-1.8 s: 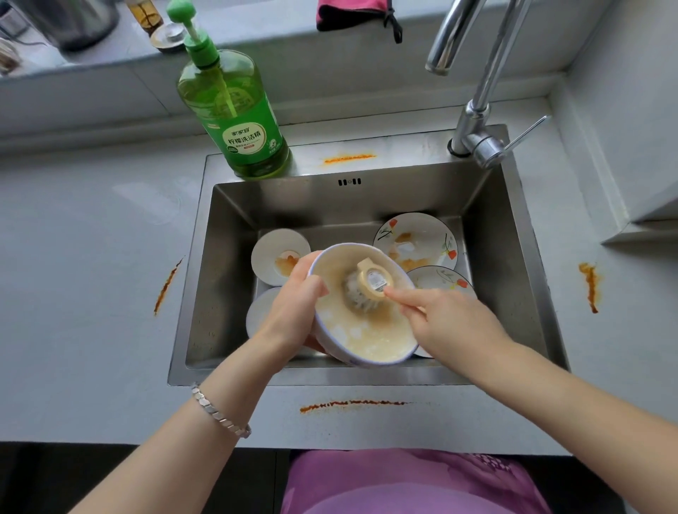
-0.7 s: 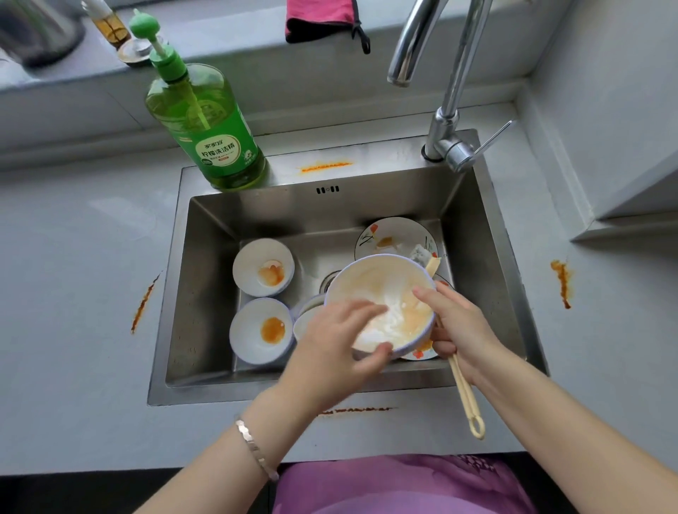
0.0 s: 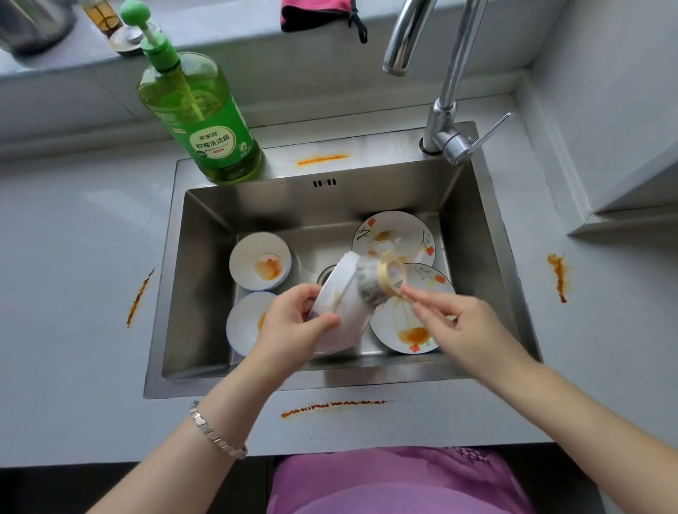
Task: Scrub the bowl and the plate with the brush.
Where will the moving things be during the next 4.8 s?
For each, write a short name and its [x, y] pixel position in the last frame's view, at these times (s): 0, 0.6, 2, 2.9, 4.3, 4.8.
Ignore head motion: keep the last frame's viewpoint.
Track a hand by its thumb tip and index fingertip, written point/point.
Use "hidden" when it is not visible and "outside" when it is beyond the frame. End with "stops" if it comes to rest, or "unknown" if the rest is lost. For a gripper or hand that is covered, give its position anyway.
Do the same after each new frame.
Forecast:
white bowl with blue rim and small blue flower: [341, 307] [343, 315] [350, 271] [362, 292] [326, 299] [324, 295]
dish brush with long beige handle: [389, 278] [387, 272] [422, 229] [399, 208] [376, 253] [386, 254]
left hand: [339, 316]/[341, 296] [338, 327]/[343, 303] [326, 285]/[325, 263] [357, 300]/[358, 281] [326, 322]/[325, 295] [321, 311]/[320, 285]
right hand: [411, 306]/[392, 285] [406, 292]/[388, 273] [398, 287]/[417, 234] [401, 301]/[401, 209] [401, 282]/[372, 258] [409, 280]/[381, 258]

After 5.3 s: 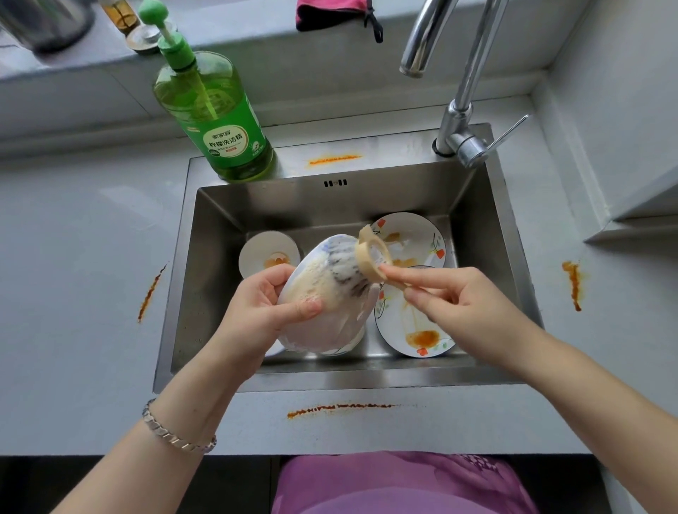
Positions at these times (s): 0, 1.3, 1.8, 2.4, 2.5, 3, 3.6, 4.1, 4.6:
white bowl with blue rim and small blue flower: [326, 297] [331, 273] [336, 285] [320, 242] [316, 242] [335, 269] [333, 280] [320, 266] [338, 245]
dish brush with long beige handle: [371, 258] [402, 265] [402, 259] [382, 263] [378, 266] [381, 258] [383, 252] [391, 289] [406, 251]
left hand: [323, 307]/[325, 283] [318, 269]/[323, 250] [324, 274]/[325, 259] [311, 233]/[303, 228] [308, 233]/[300, 230] [328, 259]/[319, 249] [327, 270]/[325, 259] [322, 265]/[318, 253] [340, 260]/[339, 255]
right hand: [403, 284]/[377, 256] [425, 284]/[405, 263] [425, 276]/[404, 257] [397, 293]/[385, 263] [395, 294]/[381, 266] [404, 287]/[385, 260] [403, 277]/[388, 254] [407, 303]/[389, 287] [417, 263]/[407, 248]

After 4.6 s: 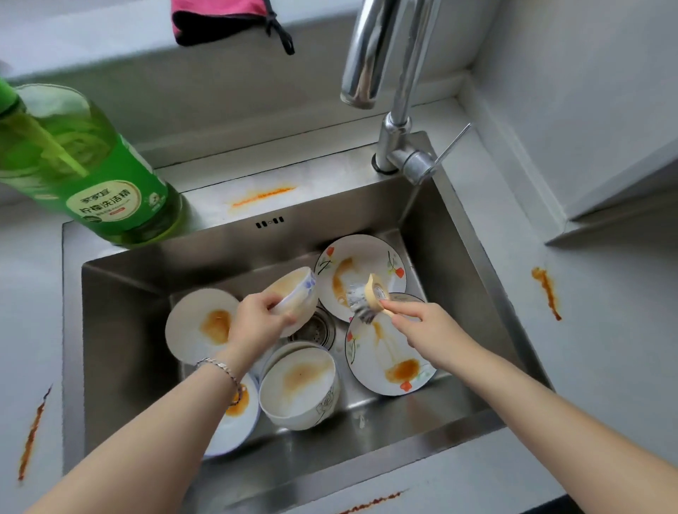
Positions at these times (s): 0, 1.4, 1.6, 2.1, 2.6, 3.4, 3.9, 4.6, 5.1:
white bowl with blue rim and small blue flower: [290, 301] [253, 305] stops
white bowl with blue rim and blue floral band: [203, 325] [197, 327] [200, 325] [190, 323] [290, 367] [320, 421] [313, 391] [292, 386] [315, 398]
dish brush with long beige handle: [374, 296] [271, 315] [277, 317] [272, 278] [363, 257] [321, 353] [304, 371] [321, 368] [282, 357]
left hand: [297, 316]/[294, 312] [193, 353]/[170, 341] [194, 355]/[168, 332] [169, 353]/[145, 314] [261, 391]/[228, 339] [288, 408]/[244, 364] [285, 383]/[247, 328] [264, 387]/[227, 339] [284, 393]/[252, 341]
right hand: [390, 309]/[373, 291] [287, 328]/[272, 315] [293, 333]/[281, 319] [272, 313]/[274, 282] [362, 318]/[363, 267] [358, 368]/[329, 362] [346, 380]/[314, 379] [359, 372]/[325, 366] [319, 360]/[284, 347]

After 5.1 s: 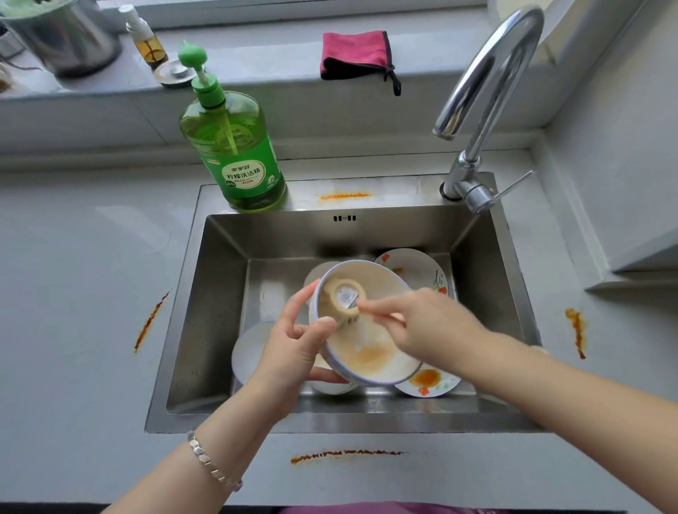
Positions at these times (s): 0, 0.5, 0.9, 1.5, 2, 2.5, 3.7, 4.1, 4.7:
white bowl with blue rim and blue floral band: [366, 323] [341, 317] [346, 330] [368, 342] [376, 281] [361, 313] [342, 339] [345, 347] [356, 367]
dish brush with long beige handle: [345, 298] [367, 337] [379, 346] [411, 278] [439, 409] [369, 337] [364, 372] [347, 382] [373, 380]
left hand: [342, 320]/[328, 281] [308, 311]/[305, 271] [311, 315]/[314, 281] [327, 327]/[340, 286] [388, 323]/[327, 267] [334, 312]/[327, 261] [307, 316]/[315, 280] [313, 323]/[321, 288] [320, 339]/[333, 307]
right hand: [371, 306]/[347, 293] [390, 337]/[369, 336] [401, 353]/[377, 354] [406, 329]/[412, 283] [402, 320]/[412, 285] [392, 347]/[363, 336] [390, 379]/[362, 371] [375, 389]/[348, 383] [406, 373]/[374, 369]

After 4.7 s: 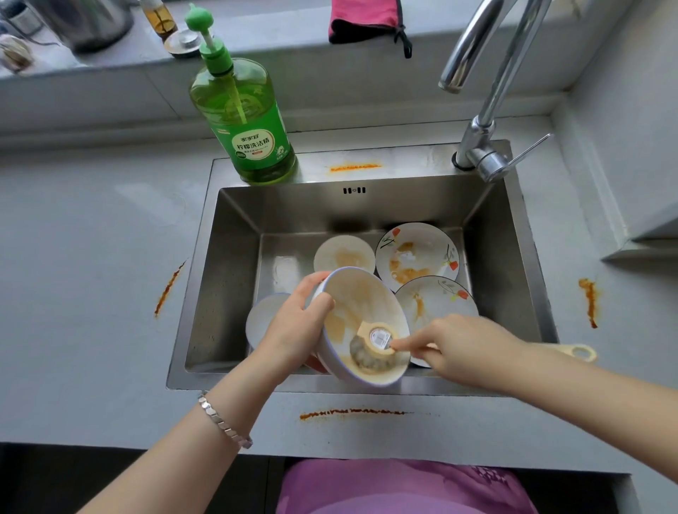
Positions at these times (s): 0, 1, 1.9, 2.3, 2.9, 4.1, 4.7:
white bowl with blue rim and blue floral band: [360, 326] [363, 322] [367, 313] [328, 293] [403, 291] [356, 325] [335, 293]
dish brush with long beige handle: [377, 340] [381, 279] [346, 322] [429, 251] [454, 260] [374, 277] [364, 297]
left hand: [326, 300]/[338, 270] [321, 294]/[334, 277] [333, 286]/[350, 260] [283, 290]/[296, 259] [408, 312]/[394, 273] [353, 337]/[361, 316] [338, 280]/[340, 272]
right hand: [409, 333]/[378, 330] [420, 295]/[388, 295] [373, 326]/[341, 319] [437, 283]/[438, 249] [438, 280]/[432, 270] [405, 303]/[376, 285] [392, 332]/[361, 297]

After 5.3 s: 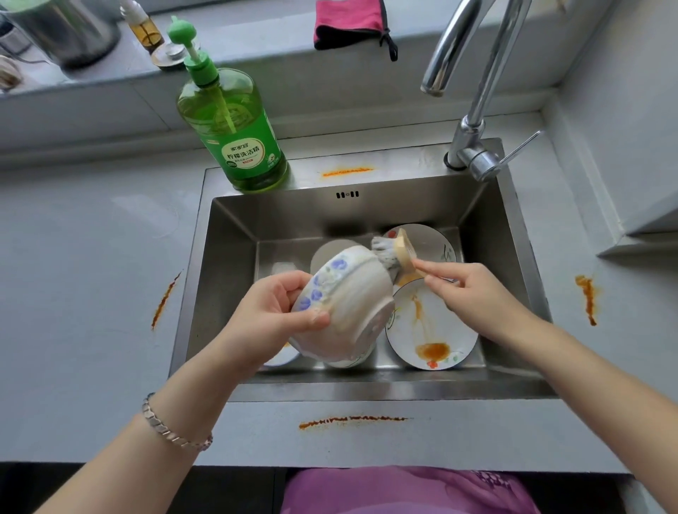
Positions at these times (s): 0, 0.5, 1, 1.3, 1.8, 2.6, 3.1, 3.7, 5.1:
white bowl with blue rim and blue floral band: [342, 304] [332, 288] [331, 287] [332, 291] [305, 232] [317, 253] [312, 245] [337, 273] [310, 297]
dish brush with long beige handle: [402, 253] [388, 248] [395, 250] [381, 240] [369, 271] [363, 249] [363, 270] [401, 286] [362, 283]
left hand: [330, 319]/[334, 295] [327, 314]/[320, 281] [323, 309]/[323, 278] [323, 307]/[322, 279] [300, 232]/[291, 221] [321, 244]/[311, 239] [310, 235]/[301, 233] [321, 259]/[318, 252] [302, 286]/[300, 278]
right hand: [422, 270]/[401, 246] [419, 272]/[398, 245] [421, 274]/[400, 252] [413, 261]/[395, 234] [387, 292]/[376, 269] [377, 287]/[365, 253] [378, 309]/[367, 273] [412, 316]/[404, 292] [378, 300]/[365, 281]

